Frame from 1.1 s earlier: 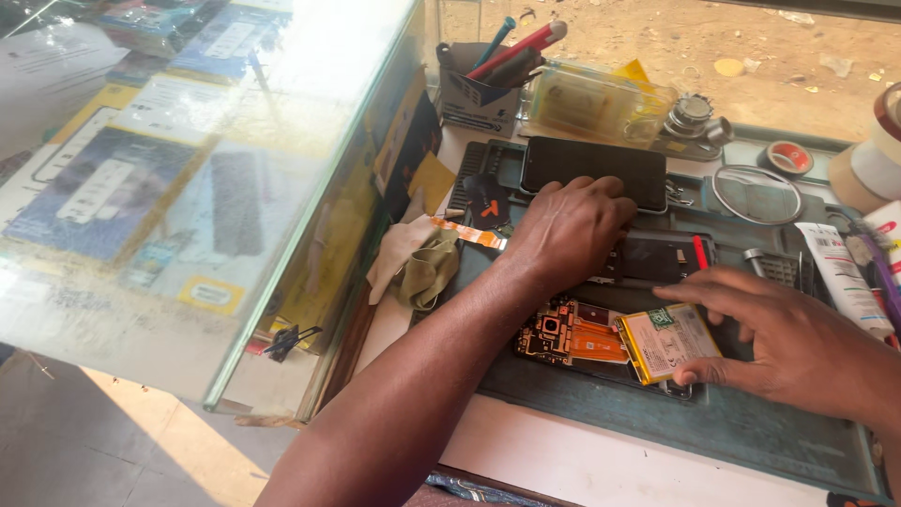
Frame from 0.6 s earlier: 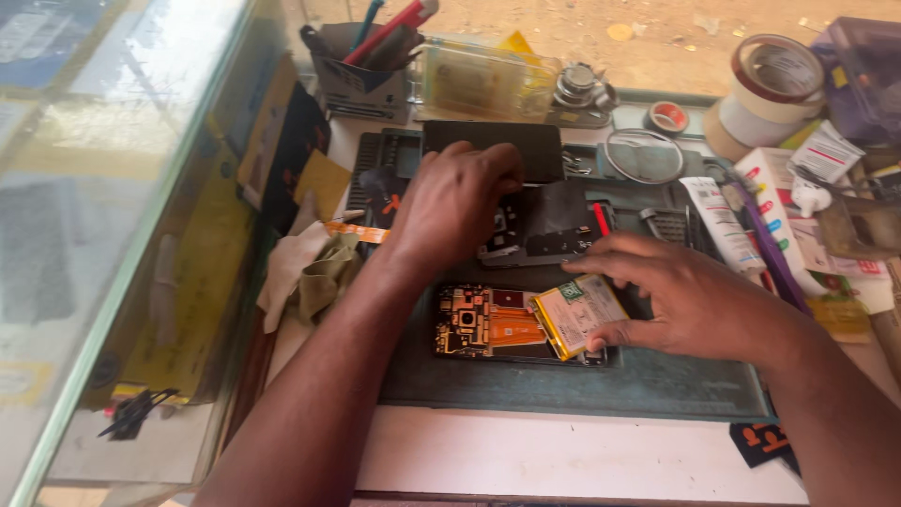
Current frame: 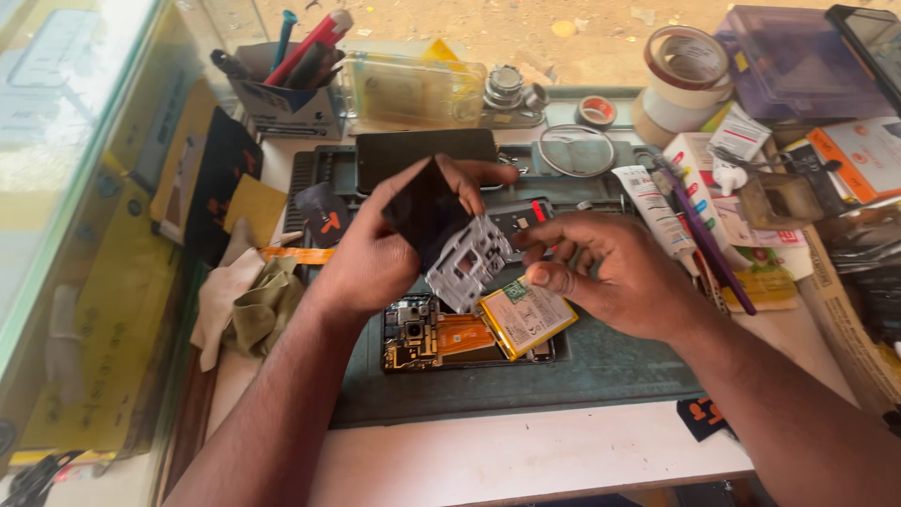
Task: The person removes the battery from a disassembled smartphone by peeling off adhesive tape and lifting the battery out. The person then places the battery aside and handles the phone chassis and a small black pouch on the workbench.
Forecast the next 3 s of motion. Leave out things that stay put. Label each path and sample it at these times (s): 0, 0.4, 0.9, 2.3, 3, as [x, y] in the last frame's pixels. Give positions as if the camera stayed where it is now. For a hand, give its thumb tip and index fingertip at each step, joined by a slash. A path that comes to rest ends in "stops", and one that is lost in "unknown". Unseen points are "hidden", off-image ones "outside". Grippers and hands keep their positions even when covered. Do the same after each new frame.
grey motherboard cover with black film flap: [453, 242] [482, 251] [503, 219] [479, 208] [496, 270]
left hand: [458, 225]/[470, 212] [462, 240]/[498, 214] [500, 245]/[481, 260] [474, 212]/[437, 235] [460, 248]/[526, 223]
right hand: [532, 280]/[518, 248] [531, 273]/[532, 278] [562, 235]/[549, 225] [555, 387]/[557, 382] [568, 241]/[557, 243]

